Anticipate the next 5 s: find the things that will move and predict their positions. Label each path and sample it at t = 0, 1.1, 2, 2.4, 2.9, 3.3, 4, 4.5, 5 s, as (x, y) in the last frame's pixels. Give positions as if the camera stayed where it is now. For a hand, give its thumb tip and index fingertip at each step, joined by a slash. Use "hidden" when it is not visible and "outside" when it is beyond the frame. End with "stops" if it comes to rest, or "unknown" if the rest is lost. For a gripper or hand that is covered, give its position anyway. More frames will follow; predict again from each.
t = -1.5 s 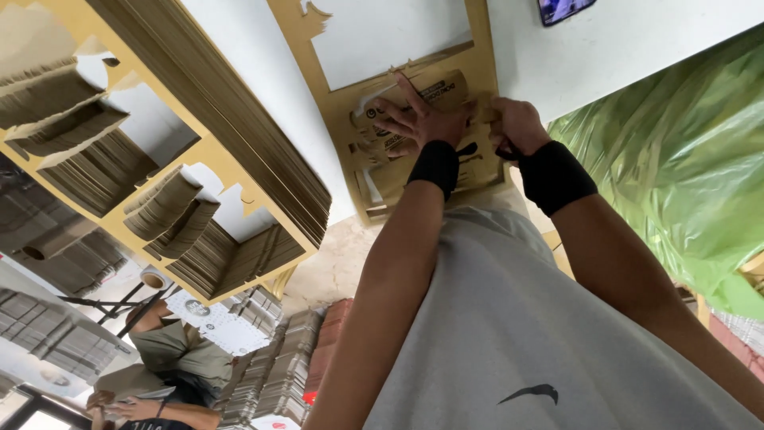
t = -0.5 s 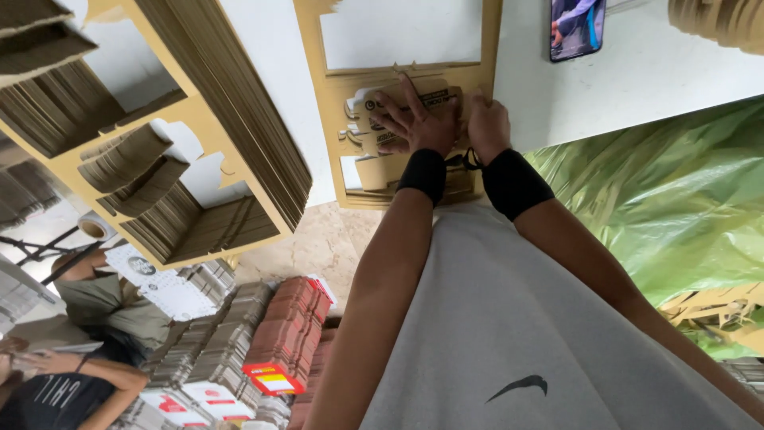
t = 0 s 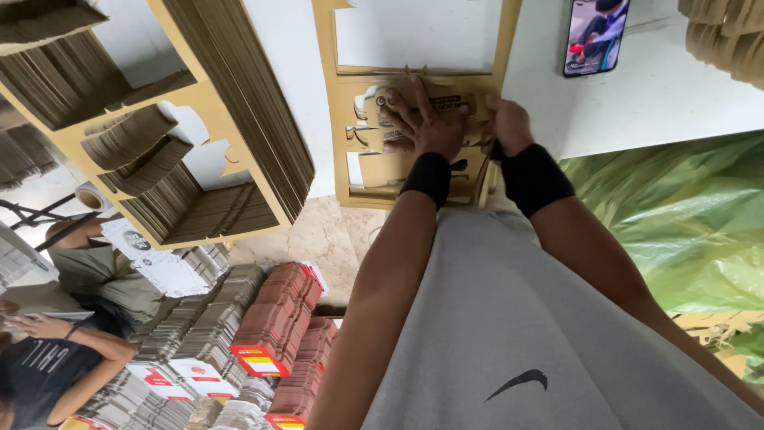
brown die-cut cardboard waste frame: (415, 74) (419, 81) (430, 134) (401, 217) (285, 292) (149, 367) (3, 339) outside (148, 99)
left hand: (468, 109)/(410, 78) (369, 102)/(353, 90) (295, 192)/(287, 185) (314, 330)/(303, 335) (191, 405)/(141, 418) (101, 395)/(43, 416) outside outside (113, 131)/(97, 112)
right hand: (487, 98)/(489, 118) (498, 101)/(503, 135) (583, 137)/(572, 131) (453, 196)/(483, 131) (407, 235)/(415, 233) (267, 315)/(256, 339) (137, 286)/(99, 280) (19, 201)/outside (216, 103)/(206, 69)

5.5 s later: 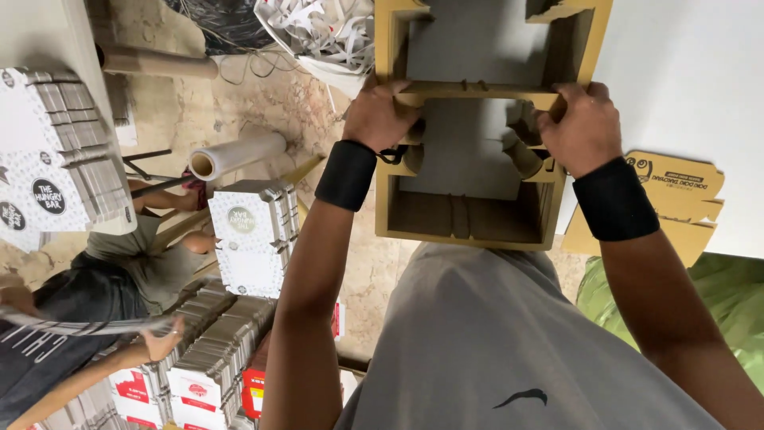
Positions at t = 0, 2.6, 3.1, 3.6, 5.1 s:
small bunch of printed brown box blanks: (663, 209) (663, 209) (639, 210) (642, 208) outside
left hand: (414, 112)/(412, 80) (412, 111)/(408, 81) (318, 215)/(283, 199) (352, 262)/(325, 253) outside

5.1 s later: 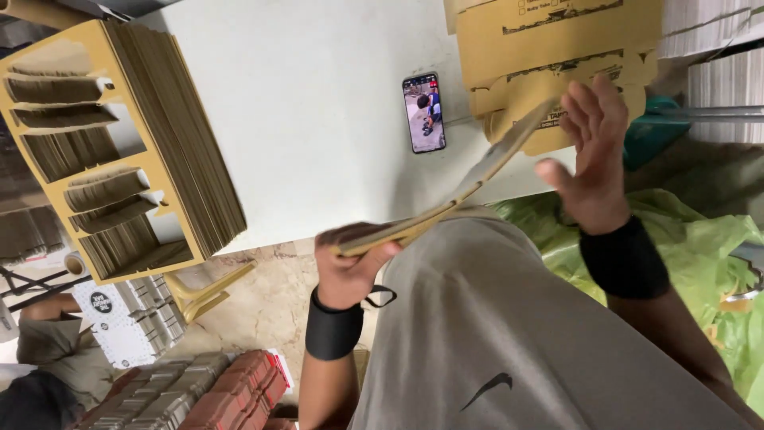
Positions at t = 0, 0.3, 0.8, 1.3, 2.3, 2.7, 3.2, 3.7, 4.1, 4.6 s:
small bunch of printed brown box blanks: (460, 197) (556, 134) (554, 66) (557, 89) stops
left hand: (403, 241)/(397, 232) (481, 136)/(482, 124) (472, 75)/(453, 65) (360, 196)/(362, 195) (368, 300)/(375, 303) (354, 280)/(354, 277) (334, 271)/(333, 267) (331, 288)/(332, 285) (347, 309)/(348, 307) (432, 343)/(434, 342)
right hand: (534, 173)/(582, 90) (618, 120)/(648, 85) (616, 33)/(665, 15) (551, 182)/(550, 175) (513, 224)/(518, 228) (484, 243)/(488, 241) (494, 302)/(495, 294) (497, 305)/(493, 293) (501, 234)/(505, 232) (437, 246)/(446, 242)

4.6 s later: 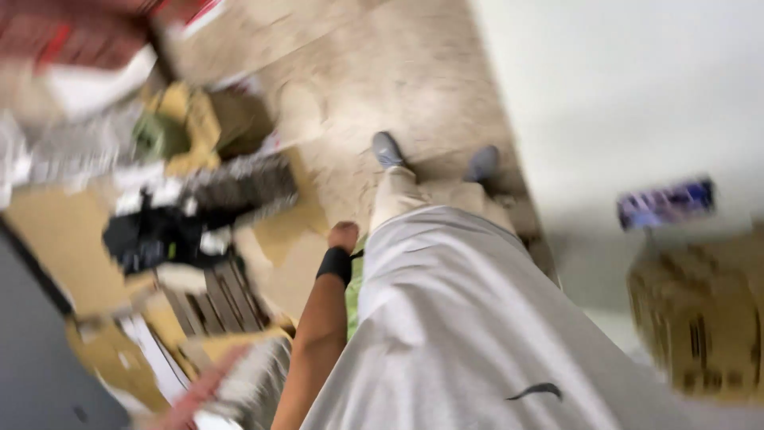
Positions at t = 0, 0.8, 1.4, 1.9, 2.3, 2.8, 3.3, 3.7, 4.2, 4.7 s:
left hand: (356, 224)/(353, 223) (307, 238)/(317, 238) (292, 252)/(309, 256) (266, 314)/(285, 311) (234, 345)/(247, 342) outside (110, 391)/(109, 393) (49, 395)/(57, 394) outside outside
right hand: (486, 225)/(486, 229) (329, 105)/(344, 102) (234, 151)/(246, 143) (221, 243)/(229, 236) (180, 275)/(189, 273) (151, 265)/(156, 257) (45, 276)/(56, 269) outside/(0, 274) outside outside

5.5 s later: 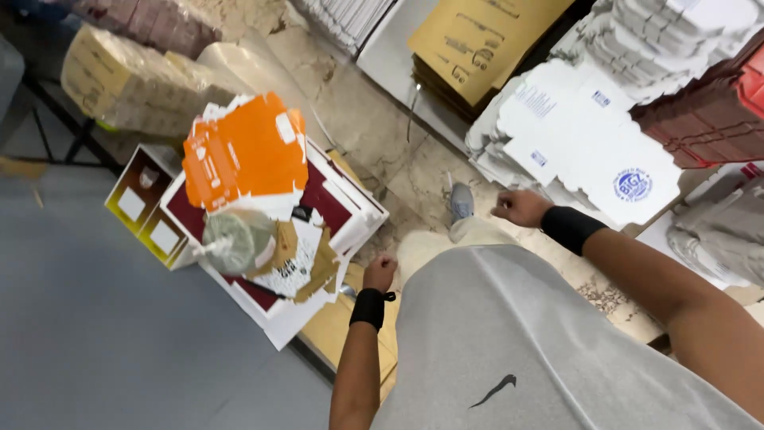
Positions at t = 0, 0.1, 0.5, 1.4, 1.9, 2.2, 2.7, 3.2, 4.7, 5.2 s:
bundle of large printed brown cardboard sheets: (489, 38) (489, 38) (489, 38) (489, 38) (498, 49) (502, 47) (509, 42) (509, 51) (503, 49) (502, 45)
left hand: (395, 261)/(392, 262) (389, 232)/(386, 235) (357, 110)/(357, 114) outside (430, 42)/(422, 32) (436, 45)/(424, 34) (427, 21)/(420, 24) (424, 29)/(420, 32) (418, 61)/(418, 39) (429, 11)/outside
right hand: (491, 212)/(502, 213) (476, 176)/(486, 180) (481, 130)/(485, 140) (472, 80)/(467, 94) (505, 69)/(520, 78) (505, 72)/(521, 76) (501, 61)/(501, 62) (499, 81)/(500, 84) (472, 91)/(496, 76) (486, 67)/(506, 59)

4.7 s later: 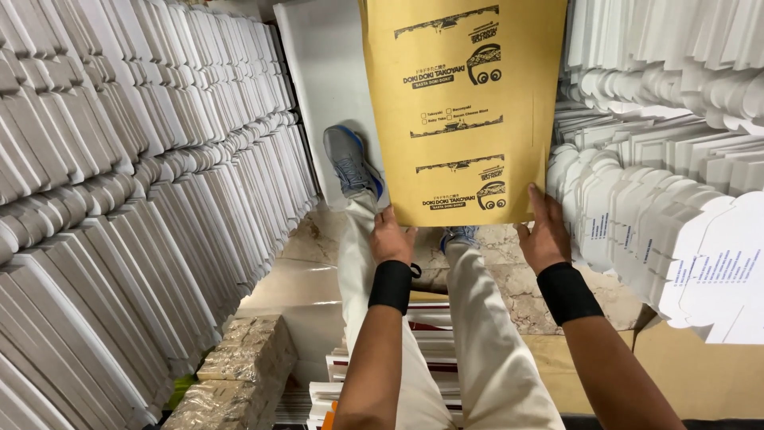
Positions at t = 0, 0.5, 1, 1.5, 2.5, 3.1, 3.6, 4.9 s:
bundle of large printed brown cardboard sheets: (460, 74) (467, 65) (463, 33) (463, 12) (470, 11) (481, 1) (486, 7) (491, 95)
left hand: (414, 228)/(389, 206) (383, 196)/(365, 172) (386, 40)/(355, 32) (398, 37)/(367, 20) outside outside outside (446, 53)/(413, 41)
right hand: (519, 224)/(533, 183) (521, 203)/(537, 171) (533, 18)/(578, 2) (551, 20)/outside (491, 199)/(475, 195) (483, 202)/(472, 198) (485, 211)/(477, 208) (517, 238)/(499, 231)

